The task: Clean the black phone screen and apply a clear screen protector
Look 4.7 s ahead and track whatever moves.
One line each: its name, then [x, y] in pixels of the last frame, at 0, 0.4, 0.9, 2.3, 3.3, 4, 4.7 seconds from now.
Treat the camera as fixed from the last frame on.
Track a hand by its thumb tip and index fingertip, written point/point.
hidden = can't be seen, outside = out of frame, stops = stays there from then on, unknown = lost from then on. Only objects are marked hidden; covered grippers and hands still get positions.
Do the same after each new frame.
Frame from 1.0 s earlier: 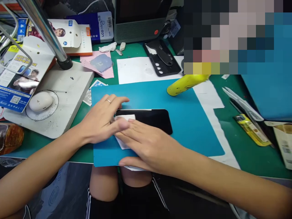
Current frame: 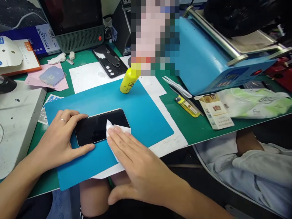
white cleaning cloth: [117, 136] [118, 130] [115, 130] [122, 130] [123, 130] [123, 131] [114, 132]
black smartphone: [101, 127] [101, 127] [105, 125] [105, 121] [105, 122] [101, 124] [101, 126]
left hand: [93, 145]/[89, 117] [92, 144]/[93, 119] [114, 146]/[120, 125] [104, 140]/[122, 127] [106, 141]/[123, 127] [115, 145]/[124, 127] [105, 148]/[119, 126]
right hand: [102, 197]/[106, 135] [112, 166]/[110, 127] [130, 102]/[119, 107] [126, 106]/[121, 105] [127, 107]/[121, 106] [125, 107]/[117, 103] [126, 103]/[121, 106]

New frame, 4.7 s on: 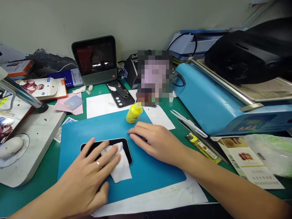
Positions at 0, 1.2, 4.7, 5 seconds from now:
white cleaning cloth: [117, 162] [117, 160] [109, 166] [93, 167]
left hand: [106, 176]/[122, 157] [117, 166]/[118, 157] [115, 210]/[118, 162] [99, 209]/[103, 161]
right hand: [132, 134]/[128, 135] [151, 117]/[153, 123] unknown

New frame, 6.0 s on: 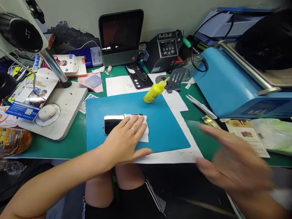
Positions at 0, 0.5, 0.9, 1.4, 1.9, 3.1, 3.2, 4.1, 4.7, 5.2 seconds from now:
white cleaning cloth: [139, 127] [133, 131] [130, 133] [127, 127] [128, 129] [130, 131] [130, 129] [128, 120] [112, 126] [115, 126]
left hand: [150, 153]/[143, 124] [145, 154]/[139, 128] [144, 154]/[139, 129] [137, 146]/[135, 124] [138, 146]/[133, 123] [144, 148]/[138, 124] [143, 146]/[137, 122] [143, 136]/[133, 113] [122, 141]/[117, 119] [127, 146]/[120, 121]

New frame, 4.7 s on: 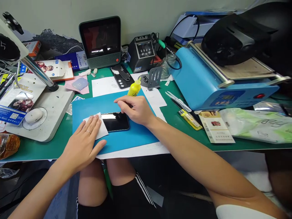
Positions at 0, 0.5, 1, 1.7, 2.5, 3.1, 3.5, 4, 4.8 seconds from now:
white cleaning cloth: [97, 126] [100, 126] [120, 125] [118, 132] [118, 124] [124, 125] [101, 127] [123, 119] [113, 129]
left hand: [106, 139]/[102, 119] [111, 143]/[105, 120] [130, 142]/[123, 119] [128, 149]/[122, 125] [130, 143]/[121, 119] [137, 142]/[130, 119] [112, 143]/[106, 121] [138, 136]/[129, 113] [125, 144]/[119, 122]
right hand: [118, 102]/[113, 106] [117, 102]/[113, 106] [118, 101]/[113, 105] [120, 102]/[115, 105] [120, 101]/[115, 105] [140, 91]/[134, 96] [145, 81]/[150, 74] [155, 84]/[161, 69] [154, 99]/[156, 77]

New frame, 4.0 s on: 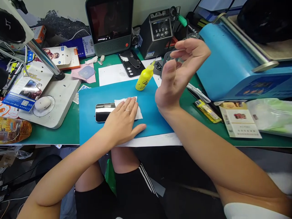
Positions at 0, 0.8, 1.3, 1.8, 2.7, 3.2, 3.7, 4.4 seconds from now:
white cleaning cloth: [130, 108] [119, 119] [103, 114] [103, 118] [129, 113] [100, 122] [132, 118] [103, 100]
left hand: [145, 126]/[137, 103] [131, 134]/[125, 111] [111, 132]/[107, 111] [113, 133]/[107, 111] [138, 130]/[134, 109] [105, 135]/[105, 115] [141, 133]/[138, 113] [98, 92]/[110, 83]
right hand: [171, 66]/[179, 47] [169, 81]/[173, 55] [148, 89]/[148, 67] [152, 88]/[149, 67] [162, 87]/[150, 66] [163, 85]/[147, 67] [163, 85]/[147, 68] [114, 120]/[108, 102]

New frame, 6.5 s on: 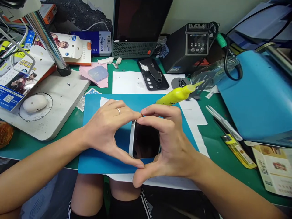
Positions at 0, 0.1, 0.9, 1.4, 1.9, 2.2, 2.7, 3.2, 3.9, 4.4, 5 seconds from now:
white cleaning cloth: [104, 102] [104, 102] [104, 102] [104, 102] [104, 102] [104, 102] [118, 112] [119, 163] [101, 158] [114, 157] [137, 155]
black smartphone: [146, 140] [146, 140] [146, 141] [146, 140] [141, 143] [132, 149] [134, 150] stops
clear screen protector: [150, 139] [150, 139] [151, 139] [154, 140] [183, 119] [145, 113] [145, 115] [147, 119] [148, 121] [149, 120] [152, 121]
left hand: [146, 168]/[141, 125] [146, 168]/[140, 126] [145, 167]/[140, 125] [143, 165]/[141, 125] [126, 160]/[118, 131] [114, 170]/[111, 133] [111, 110]/[110, 110] [112, 172]/[120, 150] [94, 148]/[97, 147] [112, 171]/[117, 155] [171, 212]/[150, 153]
right hand: [130, 187]/[135, 121] [129, 186]/[136, 121] [129, 183]/[140, 121] [132, 171]/[138, 119] [153, 141]/[179, 87] [129, 124]/[128, 99] [129, 122]/[130, 99] [134, 120]/[134, 98] [137, 124]/[134, 102] [138, 126]/[134, 102] [141, 123]/[135, 99]

